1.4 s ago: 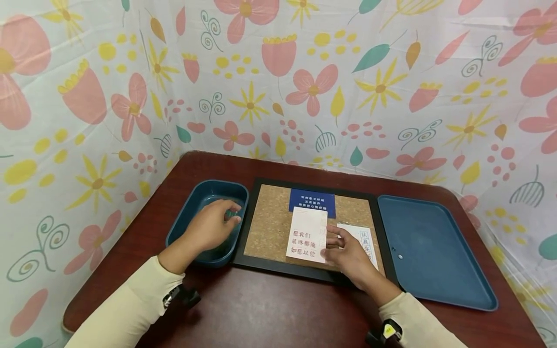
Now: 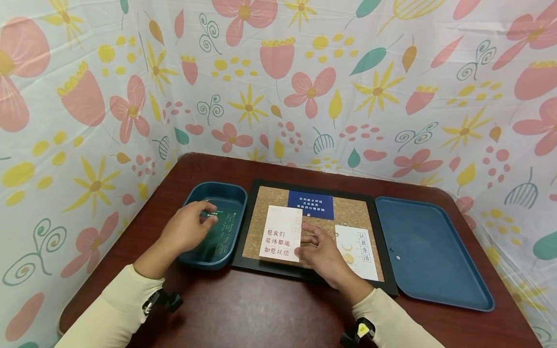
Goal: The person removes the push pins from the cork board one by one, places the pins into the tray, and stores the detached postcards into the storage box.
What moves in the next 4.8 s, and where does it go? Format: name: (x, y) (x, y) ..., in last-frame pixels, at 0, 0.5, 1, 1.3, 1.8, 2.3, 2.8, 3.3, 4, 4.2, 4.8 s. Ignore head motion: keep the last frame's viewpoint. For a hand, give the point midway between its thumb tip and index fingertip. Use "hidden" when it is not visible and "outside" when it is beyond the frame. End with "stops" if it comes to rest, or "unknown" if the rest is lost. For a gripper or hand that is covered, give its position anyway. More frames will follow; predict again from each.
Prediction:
white postcard with red writing: (281, 234) (276, 234) (272, 233) (267, 232) (261, 233) (258, 232) (255, 232) (251, 233) (248, 233) (248, 231) (241, 230)
left hand: (226, 214) (220, 213) (215, 212) (211, 211) (206, 209) (200, 206) (195, 206) (192, 209) (190, 211) (190, 211) (192, 215)
right hand: (307, 238) (301, 238) (297, 237) (293, 237) (286, 237) (283, 237) (280, 237) (276, 237) (274, 237) (273, 236) (267, 235)

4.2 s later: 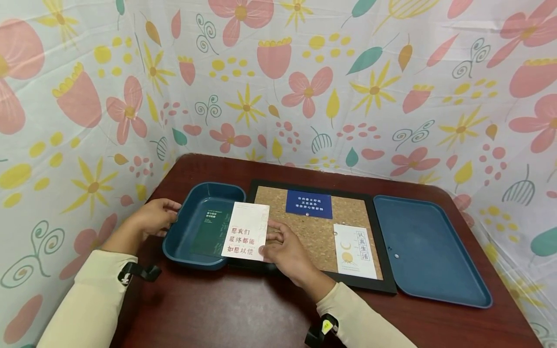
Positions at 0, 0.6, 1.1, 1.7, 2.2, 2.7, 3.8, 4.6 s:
white postcard with red writing: (246, 231) (240, 229) (233, 229) (228, 230) (226, 236) (226, 236) (204, 230) (204, 230)
right hand: (271, 236) (266, 234) (258, 233) (252, 234) (251, 235) (242, 237) (241, 238) (254, 239)

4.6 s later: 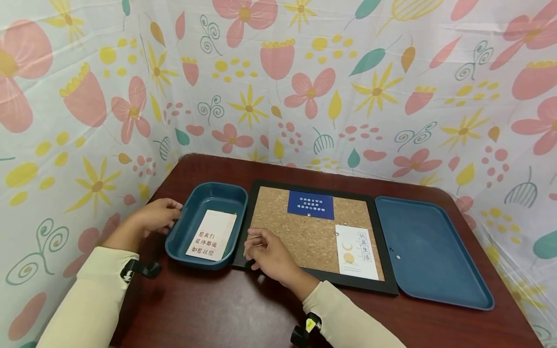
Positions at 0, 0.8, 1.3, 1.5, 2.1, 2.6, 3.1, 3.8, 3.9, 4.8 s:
left hand: (191, 211) (250, 205) (282, 217) (288, 219) (303, 227) (312, 225) (313, 223) (309, 228) stops
right hand: (257, 239) (284, 232) (300, 223) (307, 219) (318, 213) stops

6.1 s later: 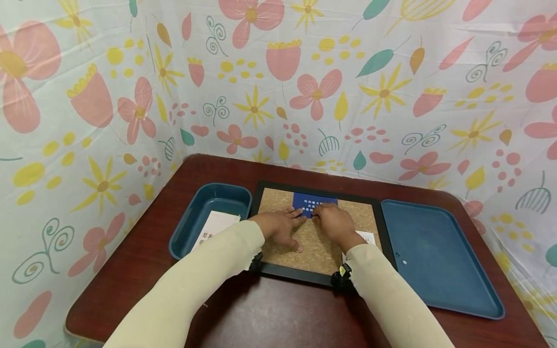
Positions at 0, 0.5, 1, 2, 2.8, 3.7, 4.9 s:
small round metal push pin: (313, 216) (314, 216) (315, 214) (328, 216) (346, 221) (371, 226) (397, 238)
right hand: (321, 218) (321, 218) (323, 215) (337, 218) (354, 221) (380, 229) (407, 237)

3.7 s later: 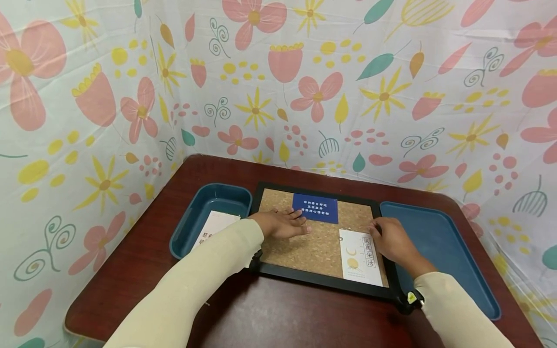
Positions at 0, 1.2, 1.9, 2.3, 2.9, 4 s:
small round metal push pin: (370, 227) (396, 239) (394, 245) stops
right hand: (379, 231) (405, 238) (395, 230) (377, 219) (356, 214) (345, 215)

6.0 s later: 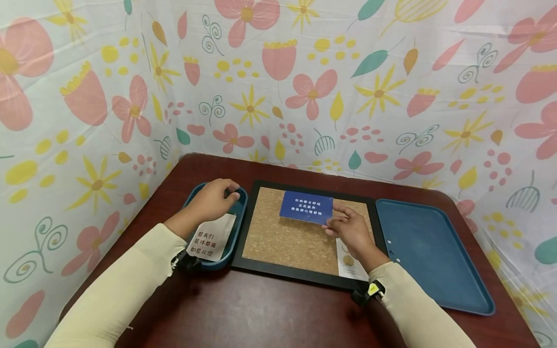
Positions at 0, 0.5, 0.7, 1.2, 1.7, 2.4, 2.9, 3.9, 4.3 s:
blue postcard with white writing: (306, 208) (304, 209) (303, 209) (294, 210) (285, 210) (271, 210) (262, 210) (242, 217) (235, 219)
left hand: (248, 191) (201, 193) (197, 202) (198, 210) stops
right hand: (340, 213) (338, 215) (336, 215) (329, 215) (320, 215) (307, 215) (298, 215) (277, 219) (270, 221)

